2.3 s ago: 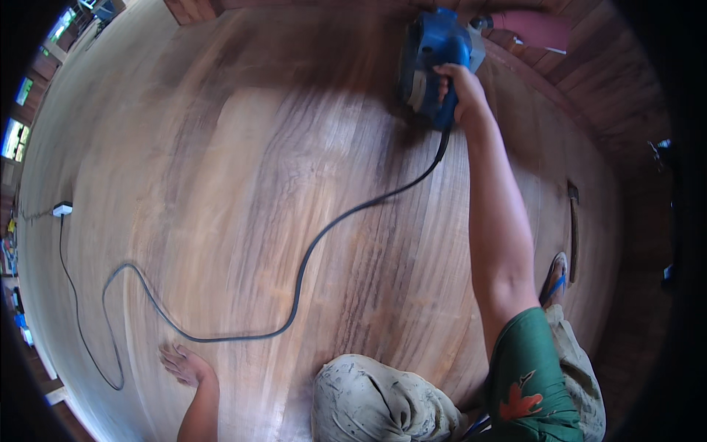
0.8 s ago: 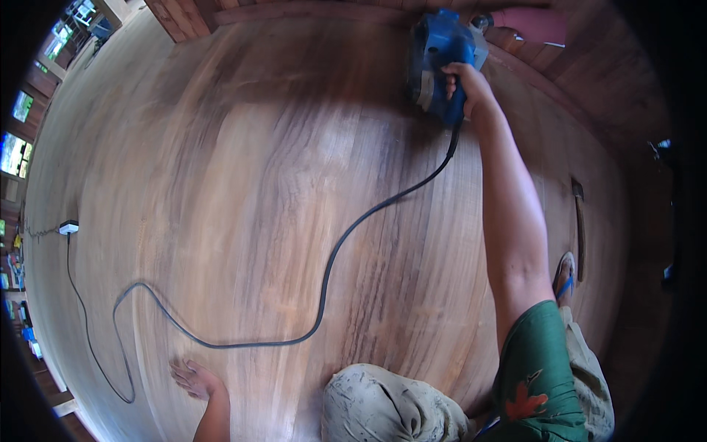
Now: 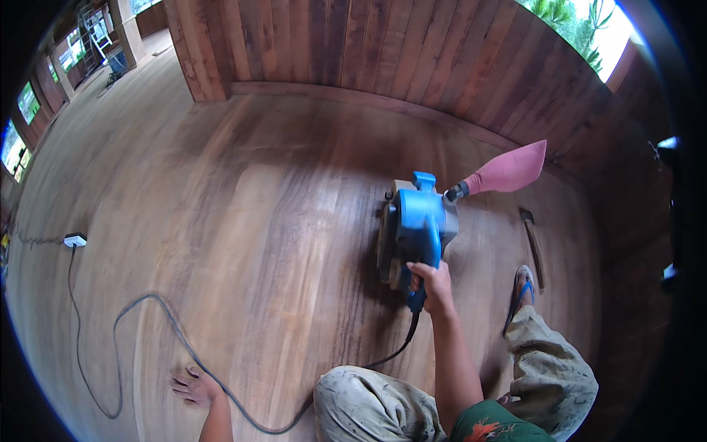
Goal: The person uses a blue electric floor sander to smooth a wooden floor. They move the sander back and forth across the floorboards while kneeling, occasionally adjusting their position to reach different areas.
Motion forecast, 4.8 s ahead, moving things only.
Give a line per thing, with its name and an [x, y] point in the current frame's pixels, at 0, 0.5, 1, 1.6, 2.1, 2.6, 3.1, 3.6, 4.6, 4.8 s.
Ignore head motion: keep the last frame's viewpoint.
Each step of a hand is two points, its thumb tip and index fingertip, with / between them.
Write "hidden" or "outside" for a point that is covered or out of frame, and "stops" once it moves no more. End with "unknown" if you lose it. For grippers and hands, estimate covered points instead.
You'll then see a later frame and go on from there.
blue electric sander with pink dust bag: [418, 230] [410, 161] [411, 162] [419, 255] [405, 142] [382, 201] [363, 233] [374, 139] [357, 242] [387, 234]
right hand: [411, 265]/[418, 273] [406, 176]/[409, 182] [407, 176]/[409, 183] [411, 300]/[417, 308] [404, 150]/[407, 153] [375, 224]/[380, 231] [350, 265]/[357, 271] [370, 144]/[373, 147] [344, 268]/[348, 273] [379, 254]/[384, 262]

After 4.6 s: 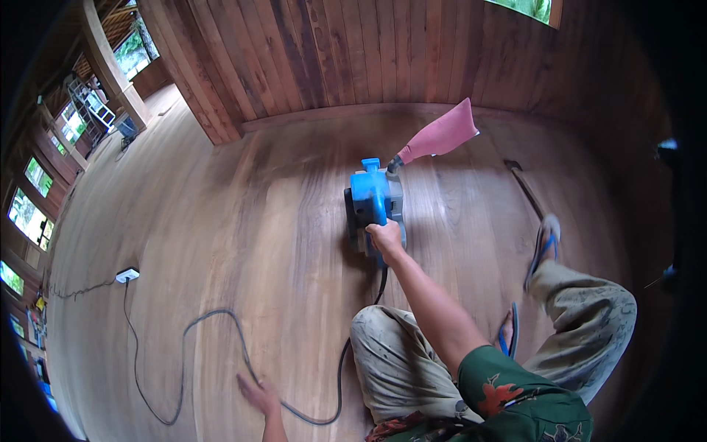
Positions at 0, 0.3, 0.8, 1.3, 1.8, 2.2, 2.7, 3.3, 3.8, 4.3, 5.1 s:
blue electric sander with pink dust bag: [374, 203] [397, 193] [419, 204] [413, 244] [426, 293] [406, 208] [409, 211] [418, 294] [407, 206] [403, 181] [418, 279]
left hand: [265, 382]/[241, 373] [261, 425]/[239, 425] [266, 429]/[244, 431] [259, 421]/[239, 423] [225, 434]/[211, 435] [224, 440]/outside outside [232, 425]/[213, 426] [228, 430]/[209, 431] [218, 435]/[199, 436] unknown
right hand: [369, 227]/[373, 231] [395, 211]/[400, 216] [421, 224]/[427, 227] [406, 267]/[412, 273] [419, 328]/[424, 331] [406, 220]/[410, 225] [410, 225]/[416, 231] [420, 333]/[428, 338] [412, 222]/[418, 224] [406, 188]/[411, 189] [424, 315]/[431, 319]

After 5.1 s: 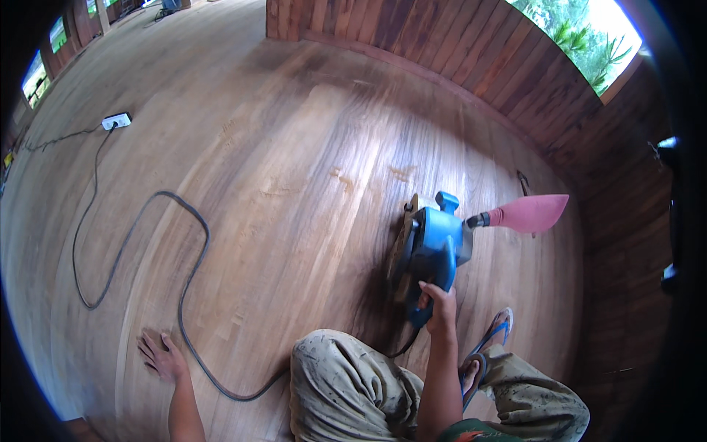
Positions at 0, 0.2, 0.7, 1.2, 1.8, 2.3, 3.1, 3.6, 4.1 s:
blue electric sander with pink dust bag: [431, 248] [432, 205] [431, 139] [421, 188] [406, 185] [407, 115] [376, 183] [370, 144] [390, 88]
right hand: [423, 284]/[428, 290] [428, 226]/[433, 234] [432, 145]/[436, 149] [415, 209]/[423, 217] [398, 204]/[404, 216] [406, 120]/[412, 124] [363, 206]/[371, 212] [358, 164]/[366, 172] [388, 91]/[394, 95]

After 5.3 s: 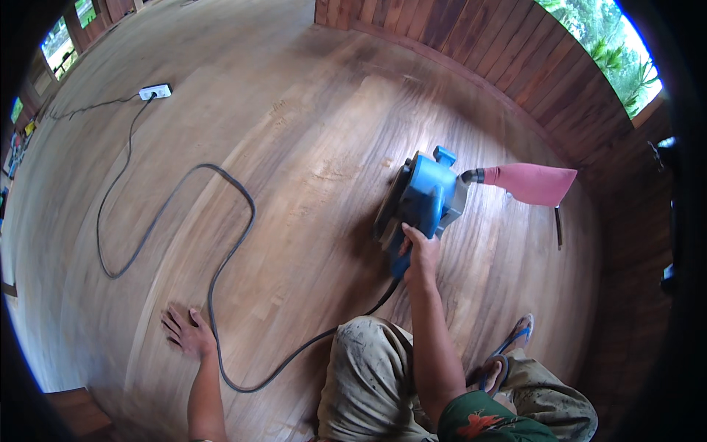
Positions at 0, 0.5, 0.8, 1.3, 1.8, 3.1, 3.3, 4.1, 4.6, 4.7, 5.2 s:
blue electric sander with pink dust bag: [423, 202] [442, 130] [445, 133] [439, 162] [427, 179] [423, 160] [428, 133] [385, 175] [340, 251] [337, 258] [400, 170]
left hand: [191, 310]/[167, 307] [179, 324]/[154, 320] unknown
right hand: [404, 225]/[411, 232] [439, 132]/[444, 136] [441, 137]/[445, 141] [432, 169]/[436, 173] [419, 187]/[423, 194] [418, 168]/[422, 174] [422, 136]/[427, 143] [364, 193]/[369, 200] [302, 292]/[311, 294] [300, 301]/[309, 303] [381, 187]/[386, 195]

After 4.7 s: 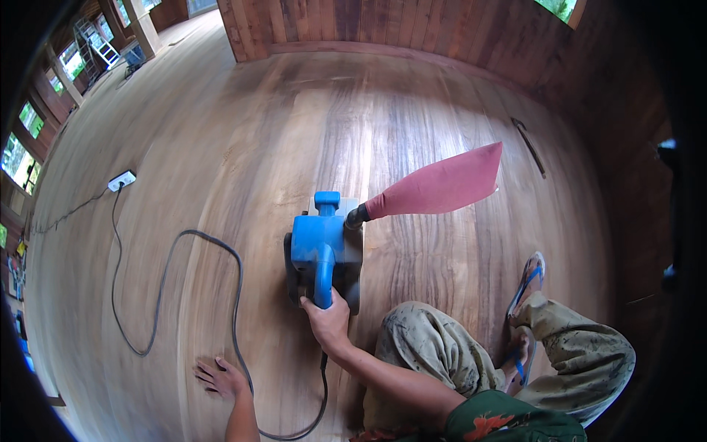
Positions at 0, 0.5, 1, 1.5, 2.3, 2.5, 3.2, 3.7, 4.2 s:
blue electric sander with pink dust bag: [324, 249] [351, 151] [378, 114] [376, 156] [365, 210] [378, 161] [424, 132] [437, 199] [439, 158]
right hand: [306, 298]/[315, 297] [341, 173]/[348, 178] [372, 124]/[377, 128] [366, 182]/[370, 187] [352, 245]/[355, 245] [369, 188]/[372, 190] [422, 143]/[426, 147] [432, 225]/[438, 232] [436, 173]/[440, 178]

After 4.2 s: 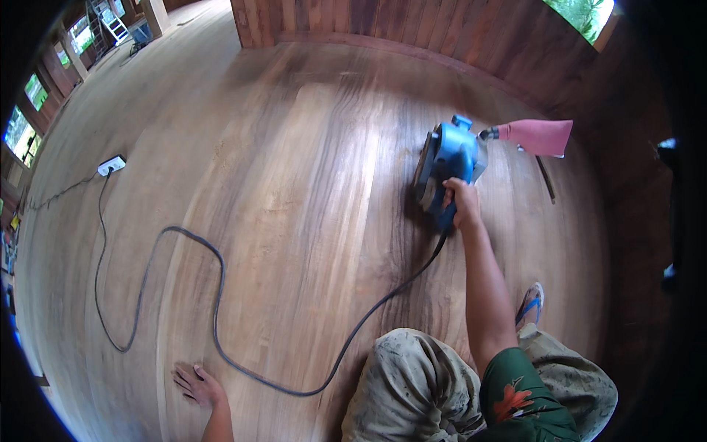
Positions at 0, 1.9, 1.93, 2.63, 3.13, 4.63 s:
blue electric sander with pink dust bag: [451, 166] [425, 131] [424, 131] [406, 146] [405, 203] [440, 212]
left hand: [195, 367]/[175, 368] [197, 376]/[175, 375] [196, 377]/[174, 376] [195, 371]/[173, 372] [209, 368]/[185, 364] [446, 238]/[438, 233]
right hand: [445, 182]/[450, 188] [423, 137]/[428, 142] [422, 134]/[427, 139] [392, 166]/[395, 173] [391, 231]/[390, 231] [473, 281]/[476, 267]

